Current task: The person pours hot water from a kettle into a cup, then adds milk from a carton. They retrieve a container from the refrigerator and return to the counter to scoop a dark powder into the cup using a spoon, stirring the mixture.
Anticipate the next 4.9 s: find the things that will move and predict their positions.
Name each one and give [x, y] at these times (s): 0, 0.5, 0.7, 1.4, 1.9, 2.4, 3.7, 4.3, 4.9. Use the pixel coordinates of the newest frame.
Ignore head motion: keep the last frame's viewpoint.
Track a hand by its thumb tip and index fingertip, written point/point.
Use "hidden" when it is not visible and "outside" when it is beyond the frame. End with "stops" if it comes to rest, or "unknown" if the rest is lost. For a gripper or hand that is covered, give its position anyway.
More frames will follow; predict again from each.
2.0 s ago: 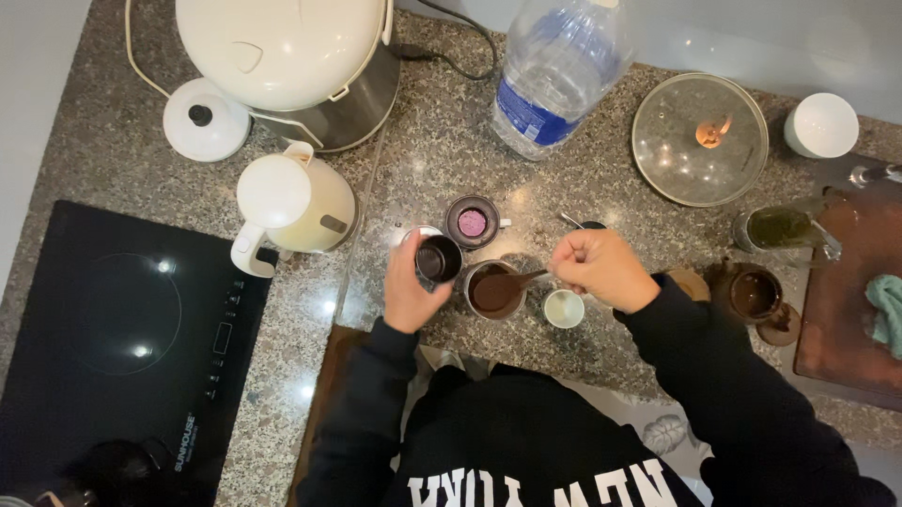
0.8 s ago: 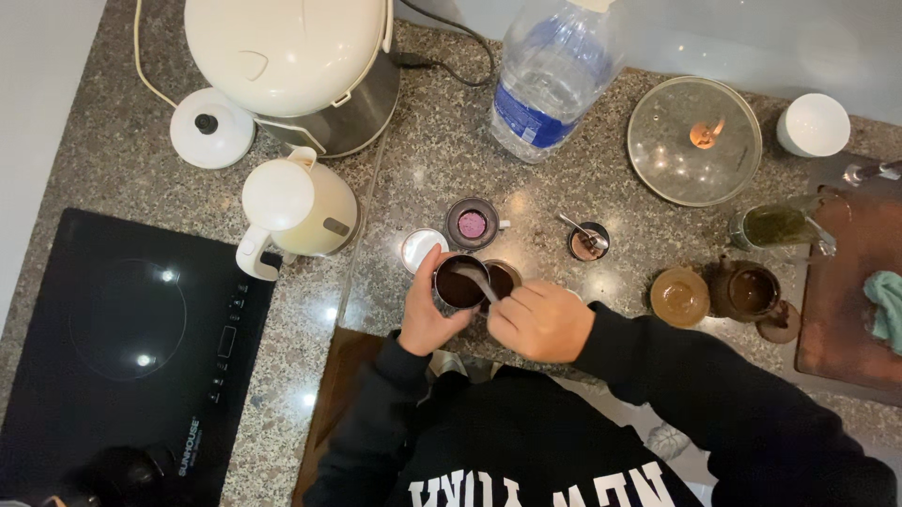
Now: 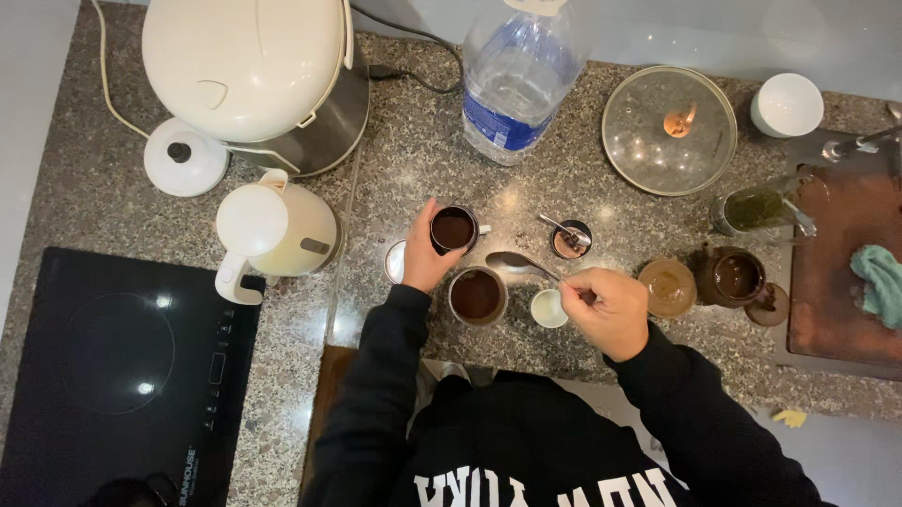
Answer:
large metal spoon: [528, 266] [530, 268] [528, 279] [545, 314] [510, 281] [502, 290] [516, 313] [519, 308] [527, 300]
clear jar of ground coffee: [478, 296] [478, 296] [482, 291] [492, 291] [496, 290] [492, 289] [495, 298] [510, 305] [516, 297]
left hand: [469, 253]/[433, 200] [493, 339]/[435, 266] [510, 326]/[461, 260] [460, 306]/[461, 287] [480, 311]/[475, 263] [470, 312]/[485, 264] [484, 324]/[481, 280] [481, 342]/[511, 269] [498, 328]/[505, 269]
right hand: [562, 290]/[567, 298] [560, 291]/[567, 296] [556, 297]/[560, 303] [571, 342]/[559, 334] [518, 300]/[522, 303] [511, 299]/[514, 305] [530, 337]/[537, 336] [521, 318]/[525, 321] [541, 308]/[539, 307]

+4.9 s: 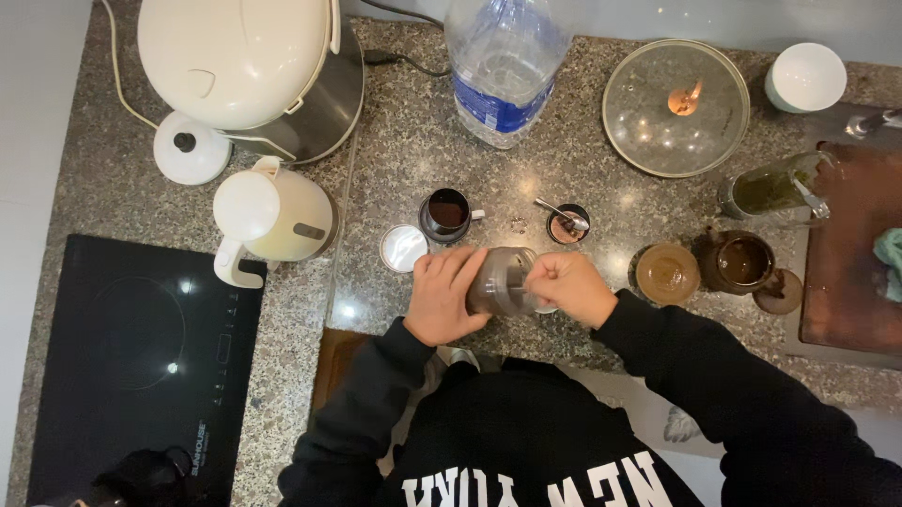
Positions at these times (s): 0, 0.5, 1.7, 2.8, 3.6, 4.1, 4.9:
black metal coffee filter cup: [447, 210] [447, 210] [447, 210] [445, 229] [426, 222] [432, 222] [423, 242]
large metal spoon: [516, 284] [515, 283] [515, 286] [471, 217] [504, 264] [501, 287] [491, 289]
clear jar of ground coffee: [496, 280] [487, 279] [475, 284] stops
left hand: [485, 313]/[489, 253] [491, 316]/[463, 252] [463, 238]/[430, 182] [463, 255]/[422, 201] [444, 243]/[395, 194] [455, 254]/[401, 199] [439, 261]/[402, 220]
right hand: [531, 293]/[529, 292] [548, 288]/[544, 288] [553, 284]/[549, 284] [490, 232]/[500, 237] [535, 291]/[542, 296] [523, 303]/[537, 313] [518, 302]/[533, 316]

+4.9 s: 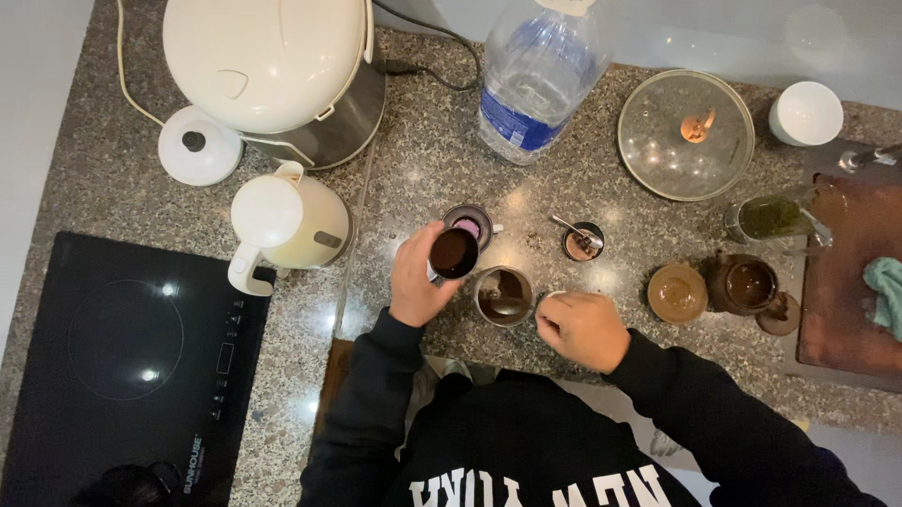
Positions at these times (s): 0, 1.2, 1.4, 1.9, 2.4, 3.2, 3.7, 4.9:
black metal coffee filter cup: [452, 253] [447, 262] [446, 264] [388, 270] [383, 278] [433, 255] [419, 253] [434, 259]
large metal spoon: [516, 303] [515, 304] [513, 304] [496, 297] stops
round filter press disc: [582, 245] [582, 245] [582, 245] [582, 245] [549, 247] [480, 252] [422, 254] [431, 258]
left hand: [462, 273]/[433, 232] [465, 288]/[416, 235] [464, 288]/[414, 235] [419, 297]/[348, 255] [413, 301]/[343, 268] [455, 273]/[387, 244] [441, 262]/[382, 237] [454, 270]/[406, 241]
right hand: [542, 317]/[557, 331] [529, 315]/[533, 316] [523, 315]/[532, 314] [604, 229]/[607, 218] [568, 250]/[576, 236] [494, 256]/[486, 248] [429, 260]/[434, 261] [438, 257]/[449, 268]

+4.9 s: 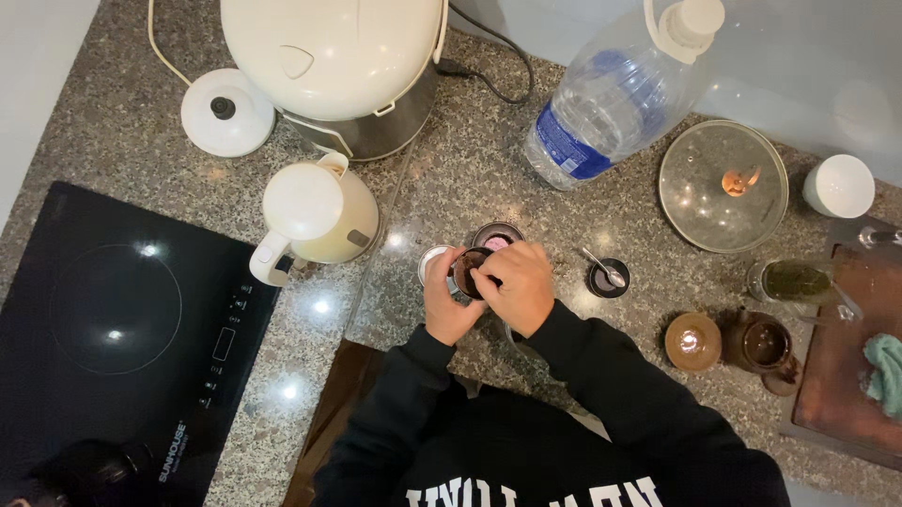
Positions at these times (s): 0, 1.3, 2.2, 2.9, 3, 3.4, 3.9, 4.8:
black metal coffee filter cup: [471, 273] [477, 297] [497, 306] [497, 249] [498, 249] [501, 247] stops
round filter press disc: [472, 273] [477, 296] [496, 306] [496, 249] [498, 249] [500, 247] stops
left hand: [487, 287]/[447, 251] [488, 315]/[456, 269] [503, 331]/[489, 282] [503, 274]/[489, 221] [505, 275]/[491, 221] [507, 275]/[495, 220] [520, 280]/[504, 226] [517, 270]/[510, 248]
right hand: [477, 272]/[487, 286] [488, 290]/[495, 272] [489, 322]/[495, 263] [616, 308]/[620, 271] [620, 311]/[621, 279] [617, 317]/[613, 293] stops

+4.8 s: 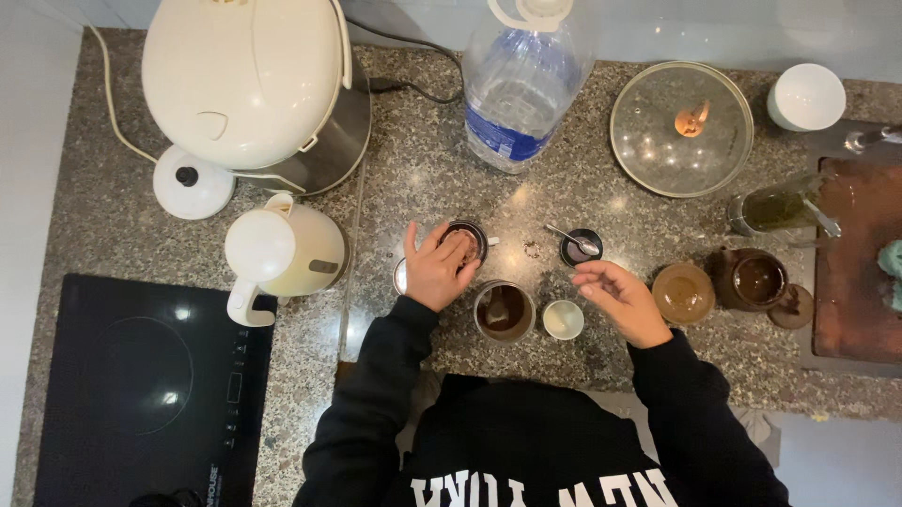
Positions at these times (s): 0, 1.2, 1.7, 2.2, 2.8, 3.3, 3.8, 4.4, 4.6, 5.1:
cream electric kettle: [283, 249] [298, 249] [342, 257] [368, 252] [379, 250] stops
left hand: [481, 265]/[469, 246] [270, 280]/[237, 279] [302, 279]/[275, 261] [338, 266]/[316, 247] [358, 259]/[338, 239] stops
right hand: [584, 295]/[579, 272] [629, 308]/[629, 292] [617, 331]/[618, 320] [612, 335]/[612, 324] [605, 331]/[607, 320] [602, 323]/[604, 310] [596, 326]/[597, 315] stops

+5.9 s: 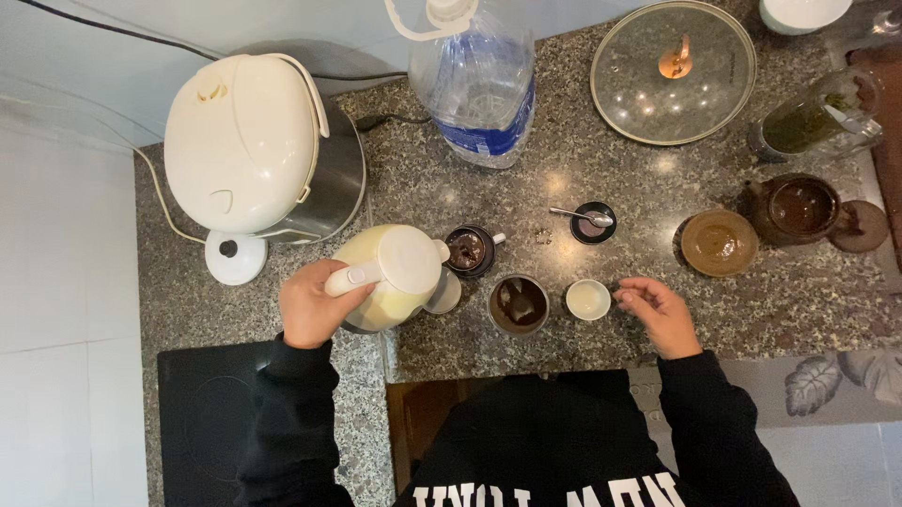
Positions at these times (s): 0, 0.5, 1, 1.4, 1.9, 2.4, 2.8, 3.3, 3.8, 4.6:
cream electric kettle: [389, 275] [389, 275] [390, 276] [390, 278] [383, 279] [354, 290] [316, 303] [306, 305] [293, 311] [293, 311]
black coffee filter lid: [593, 223] [593, 223] [593, 223] [593, 223] [593, 223] [588, 223] [565, 215] [529, 227] [448, 286] [458, 256]
small metal teaspoon: [584, 215] [584, 215] [584, 215] [584, 215] [584, 215] [584, 215] [549, 202] [511, 219] hidden hidden
left hand: [372, 289]/[351, 275] [374, 290]/[351, 275] [375, 292]/[352, 277] [373, 294]/[350, 280] [361, 298]/[335, 281] [321, 327]/[291, 321] [292, 336]/[265, 344] [284, 337]/[264, 350] [389, 323]/[381, 292] [438, 271]/[434, 258]
right hand: [622, 300]/[622, 290] [623, 299]/[622, 289] [623, 300]/[623, 290] [622, 297]/[621, 288] [613, 254]/[616, 242] [582, 246]/[590, 205] [561, 238]/[572, 189] [532, 253]/[533, 213] [465, 324]/[462, 289] [473, 237]/[473, 238]

